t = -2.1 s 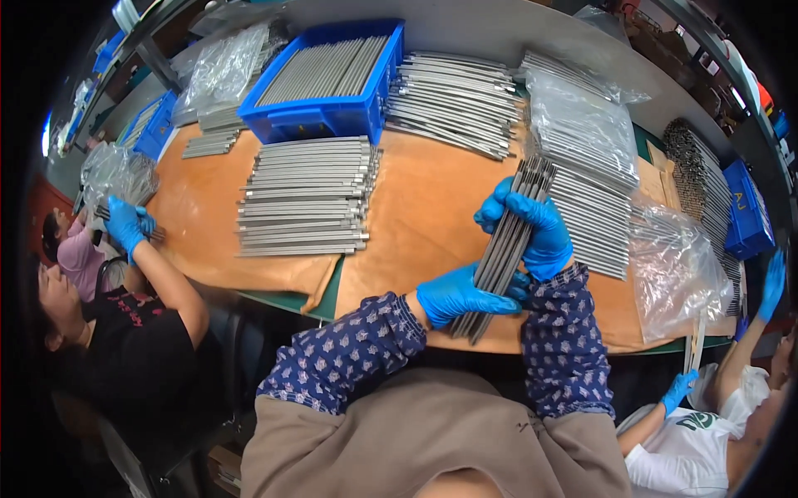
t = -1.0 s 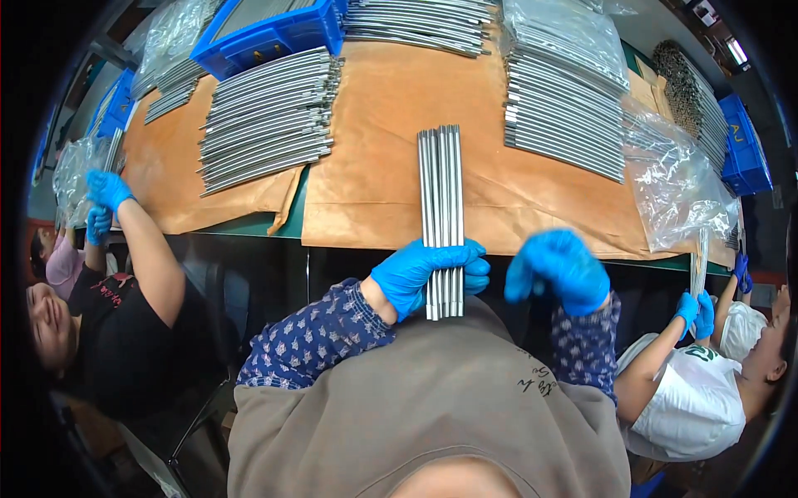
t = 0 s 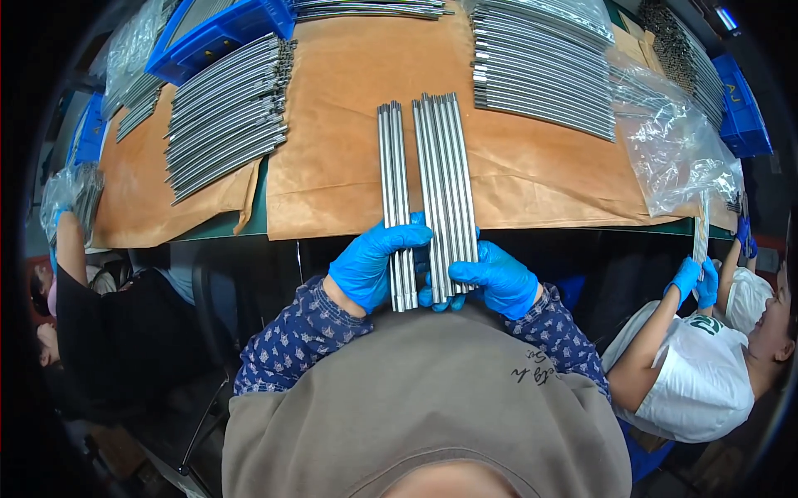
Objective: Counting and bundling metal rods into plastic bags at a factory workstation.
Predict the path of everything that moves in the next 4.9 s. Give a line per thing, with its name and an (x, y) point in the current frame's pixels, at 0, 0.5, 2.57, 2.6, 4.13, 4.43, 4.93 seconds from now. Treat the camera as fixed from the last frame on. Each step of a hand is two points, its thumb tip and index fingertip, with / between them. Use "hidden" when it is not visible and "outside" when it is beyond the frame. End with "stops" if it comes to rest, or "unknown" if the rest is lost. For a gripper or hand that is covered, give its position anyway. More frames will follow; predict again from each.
bundle of metal rods: (428, 202) (429, 203) (432, 198) (432, 198) (401, 186) (392, 179) (337, 55)
left hand: (427, 231)/(447, 219) (430, 236)/(439, 220) (381, 235)/(410, 219) (382, 235)/(411, 218) (405, 210)/(422, 207) (404, 208)/(394, 211) (372, 140)/(381, 123)
right hand: (454, 266)/(431, 265) (453, 268)/(432, 252) (490, 266)/(432, 254) (491, 268)/(432, 254) (421, 262)/(423, 260) (458, 191)/(451, 195) (354, 44)/outside

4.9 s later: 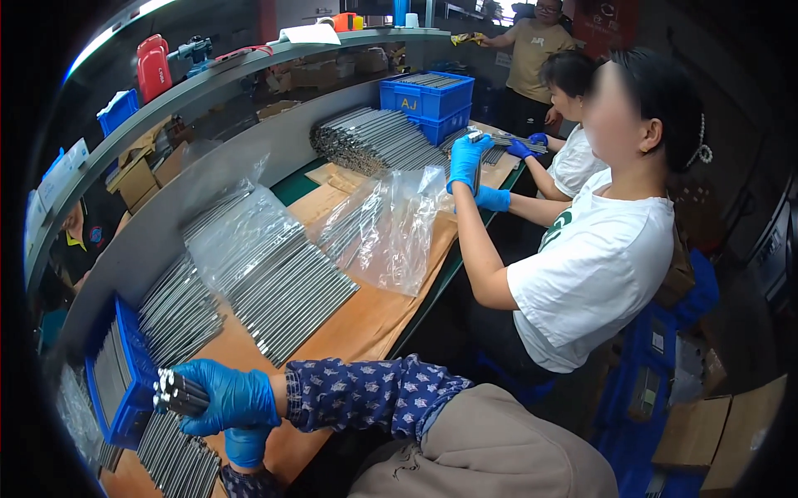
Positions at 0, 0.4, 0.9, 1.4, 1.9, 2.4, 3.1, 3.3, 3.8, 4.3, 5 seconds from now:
bundle of metal rods: (199, 401) (224, 395) (226, 402) (226, 417) (215, 431) (211, 413) (233, 406) (179, 360) (169, 312) hidden hidden
left hand: (265, 422)/(261, 408) (267, 396)/(260, 377) (278, 401)/(268, 382) (263, 390)/(260, 371) (264, 393)/(265, 370) (252, 395)/(253, 369) (256, 386)/(240, 371) (263, 373)/(254, 361) (264, 379)/(260, 370) (251, 383)/(250, 375) (273, 381)/(249, 351)
right hand: (193, 419)/(177, 397) (208, 409)/(209, 403) (210, 419)/(208, 412) (227, 435)/(221, 421) (223, 447)/(210, 435) (214, 435)/(210, 420) (216, 421)/(204, 413) (186, 367)/(180, 361) (168, 328)/(163, 307) (176, 356)/(154, 330) (329, 326)/(311, 302)

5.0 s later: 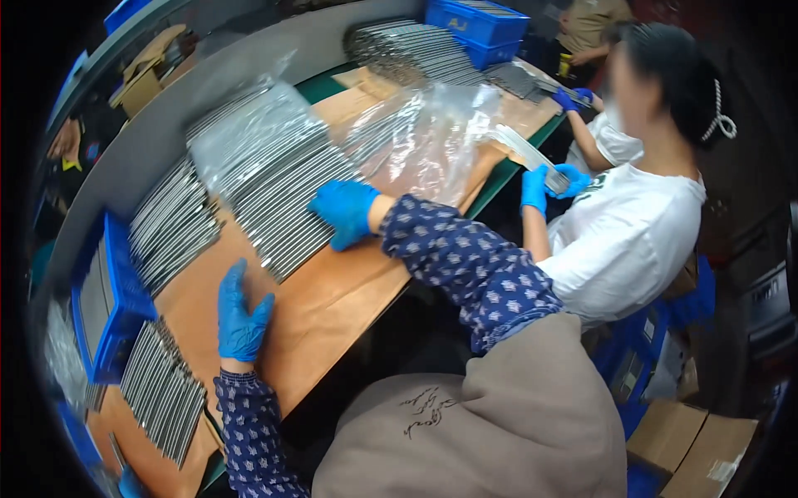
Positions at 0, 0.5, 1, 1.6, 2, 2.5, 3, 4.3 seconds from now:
bundle of metal rods: hidden hidden (312, 240) (314, 250) (310, 253) (314, 256) (317, 259) (173, 344)
left hand: (267, 299)/(243, 264) (291, 273)/(263, 230) (295, 278)/(273, 237) (298, 283)/(280, 239) (302, 284)/(284, 251) (302, 283)/(292, 270) (305, 284)/(295, 272) (185, 342)/(174, 333)
right hand: (338, 239)/(320, 210) (333, 240)/(313, 204) (338, 249)/(320, 216) (342, 257)/(311, 222) (343, 255)/(318, 229) (343, 254)/(331, 239) (340, 254)/(327, 247) (209, 370)/(171, 347)

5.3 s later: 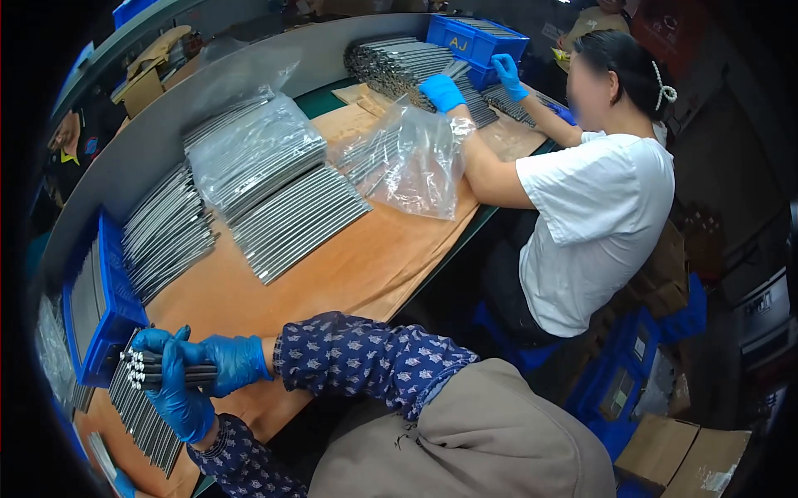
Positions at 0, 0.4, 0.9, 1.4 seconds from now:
bundle of metal rods: (175, 371) (176, 384) (182, 373) (218, 315)
left hand: (167, 348)/(159, 342) (170, 356)/(168, 358) (181, 348)/(168, 333) (211, 312)/(188, 305)
right hand: (208, 392)/(194, 382) (212, 402)/(198, 390) (212, 390)/(203, 384) (220, 376)/(210, 373)

